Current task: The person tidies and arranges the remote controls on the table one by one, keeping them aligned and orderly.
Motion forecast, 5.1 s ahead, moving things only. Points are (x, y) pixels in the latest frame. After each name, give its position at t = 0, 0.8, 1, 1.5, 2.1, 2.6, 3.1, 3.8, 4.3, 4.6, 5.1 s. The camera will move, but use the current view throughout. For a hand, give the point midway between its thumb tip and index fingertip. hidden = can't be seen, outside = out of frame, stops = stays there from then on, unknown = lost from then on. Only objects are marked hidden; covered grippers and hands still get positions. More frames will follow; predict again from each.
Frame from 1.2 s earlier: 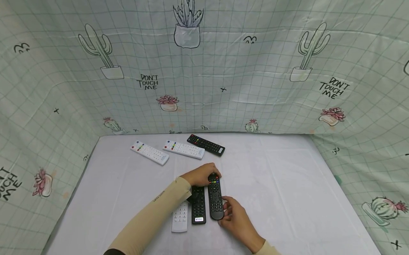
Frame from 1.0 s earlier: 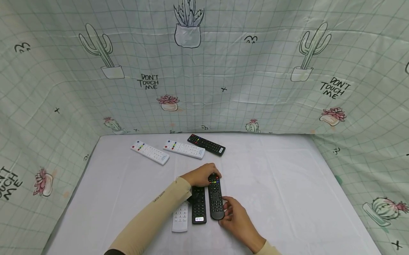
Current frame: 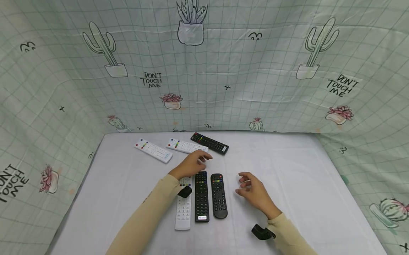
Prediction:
long black remote with white label: (210, 143) (210, 143) (210, 143) (210, 143) (210, 144) (215, 145) (221, 146) (231, 158) (236, 169) (236, 174) (239, 183)
left hand: (210, 161) (194, 140) (193, 138) (195, 136) (196, 137) (201, 137) (208, 138) (215, 149) (219, 158) (220, 162) (225, 165)
right hand: (239, 182) (235, 160) (233, 155) (229, 150) (226, 150) (230, 151) (238, 154) (249, 166) (253, 179) (254, 186) (255, 197)

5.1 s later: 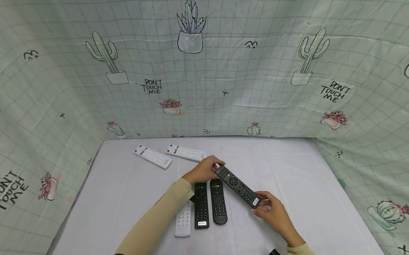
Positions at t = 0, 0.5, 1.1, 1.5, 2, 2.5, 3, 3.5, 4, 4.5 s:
long black remote with white label: (238, 186) (240, 191) (241, 197) (239, 198) stops
left hand: (224, 169) (227, 172) (230, 175) (231, 176) (233, 175) (233, 175) (233, 175) (220, 169) (194, 160) (176, 157)
right hand: (254, 201) (255, 209) (252, 215) (248, 216) (245, 215) (245, 214) (245, 214) (253, 206) (249, 192) (235, 174)

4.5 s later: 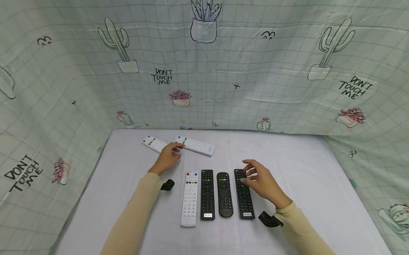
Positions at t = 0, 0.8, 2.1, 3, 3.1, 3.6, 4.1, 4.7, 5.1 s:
white remote with colored buttons: (195, 146) (195, 146) (197, 146) (213, 149) (215, 150) (226, 161) (236, 173) (248, 182) (255, 187)
left hand: (184, 150) (179, 141) (182, 141) (195, 144) (196, 145) (205, 155) (215, 164) (227, 169) (234, 171)
right hand: (243, 170) (222, 151) (213, 151) (232, 153) (234, 154) (247, 167) (257, 181) (268, 192) (274, 199)

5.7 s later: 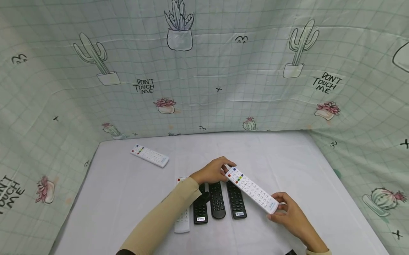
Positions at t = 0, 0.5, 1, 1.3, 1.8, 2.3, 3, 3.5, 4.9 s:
white remote with colored buttons: (252, 190) (258, 193) (262, 194) (262, 193) (262, 195) (261, 195) (260, 197) (245, 186) (245, 186)
left hand: (233, 172) (240, 171) (244, 170) (247, 169) (248, 170) (248, 172) (249, 172) (239, 167) (187, 163)
right hand: (269, 205) (270, 210) (270, 210) (268, 210) (266, 212) (264, 213) (265, 214) (269, 208) (238, 176)

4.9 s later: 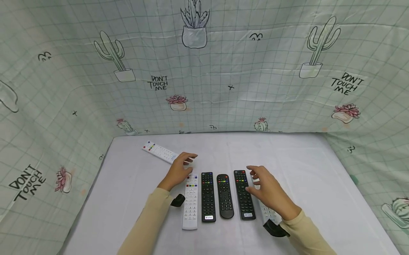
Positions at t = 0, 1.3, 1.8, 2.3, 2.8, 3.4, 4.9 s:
left hand: (197, 161) (159, 162) (148, 160) (146, 155) (146, 153) (146, 151) (147, 155)
right hand: (248, 177) (210, 161) (199, 158) (190, 159) (187, 159) (183, 159) (181, 160)

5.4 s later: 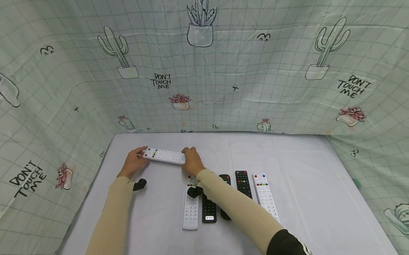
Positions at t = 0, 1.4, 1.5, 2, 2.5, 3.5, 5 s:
white remote with colored buttons: (164, 156) (191, 160) (194, 160) (207, 163) (222, 166) (245, 176) (275, 188)
left hand: (151, 153) (172, 158) (174, 159) (187, 160) (201, 161) (224, 165) (256, 167)
right hand: (186, 158) (213, 161) (215, 161) (229, 165) (245, 171) (269, 186) (294, 204)

